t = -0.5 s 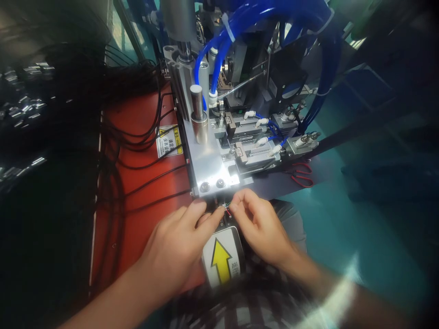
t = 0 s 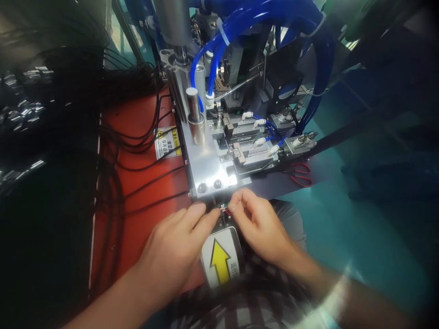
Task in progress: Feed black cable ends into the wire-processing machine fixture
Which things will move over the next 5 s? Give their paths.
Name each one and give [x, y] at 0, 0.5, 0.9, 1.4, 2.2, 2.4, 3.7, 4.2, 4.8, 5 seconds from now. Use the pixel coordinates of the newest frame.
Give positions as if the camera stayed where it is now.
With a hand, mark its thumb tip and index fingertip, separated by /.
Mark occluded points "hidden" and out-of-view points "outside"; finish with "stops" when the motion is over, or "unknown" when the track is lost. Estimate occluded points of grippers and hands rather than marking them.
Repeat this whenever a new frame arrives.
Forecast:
left hand: [202, 230]/[217, 212] [202, 226]/[217, 212] [202, 228]/[217, 212] [201, 227]/[217, 212] [201, 227]/[218, 212] [202, 227]/[216, 213] [205, 225]/[218, 212] [202, 226]/[217, 213] [200, 223]/[215, 212] [194, 223]/[214, 212]

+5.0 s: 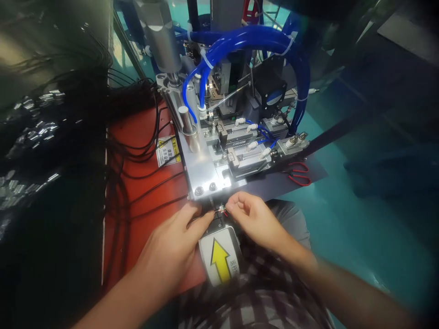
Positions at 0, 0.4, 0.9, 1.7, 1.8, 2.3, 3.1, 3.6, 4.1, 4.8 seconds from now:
black cable with colored wire ends: [219, 211] [220, 211] [219, 211] [218, 211] [218, 210] [219, 211] [222, 210] [223, 209] [223, 210] [196, 223]
left hand: [194, 224]/[213, 213] [196, 226]/[212, 215] [194, 225]/[213, 215] [194, 226]/[213, 215] [194, 226]/[213, 215] [195, 226]/[212, 215] [198, 223]/[215, 213] [198, 224]/[215, 214] [196, 224]/[214, 214] [161, 253]/[165, 245]
right hand: [227, 205]/[230, 214] [227, 216]/[229, 224] [229, 211]/[233, 219] [228, 203]/[228, 210] [228, 203]/[229, 210] [230, 198]/[233, 213] [227, 204]/[232, 214] [233, 196]/[232, 212] [233, 198]/[235, 214] [227, 202]/[232, 215]

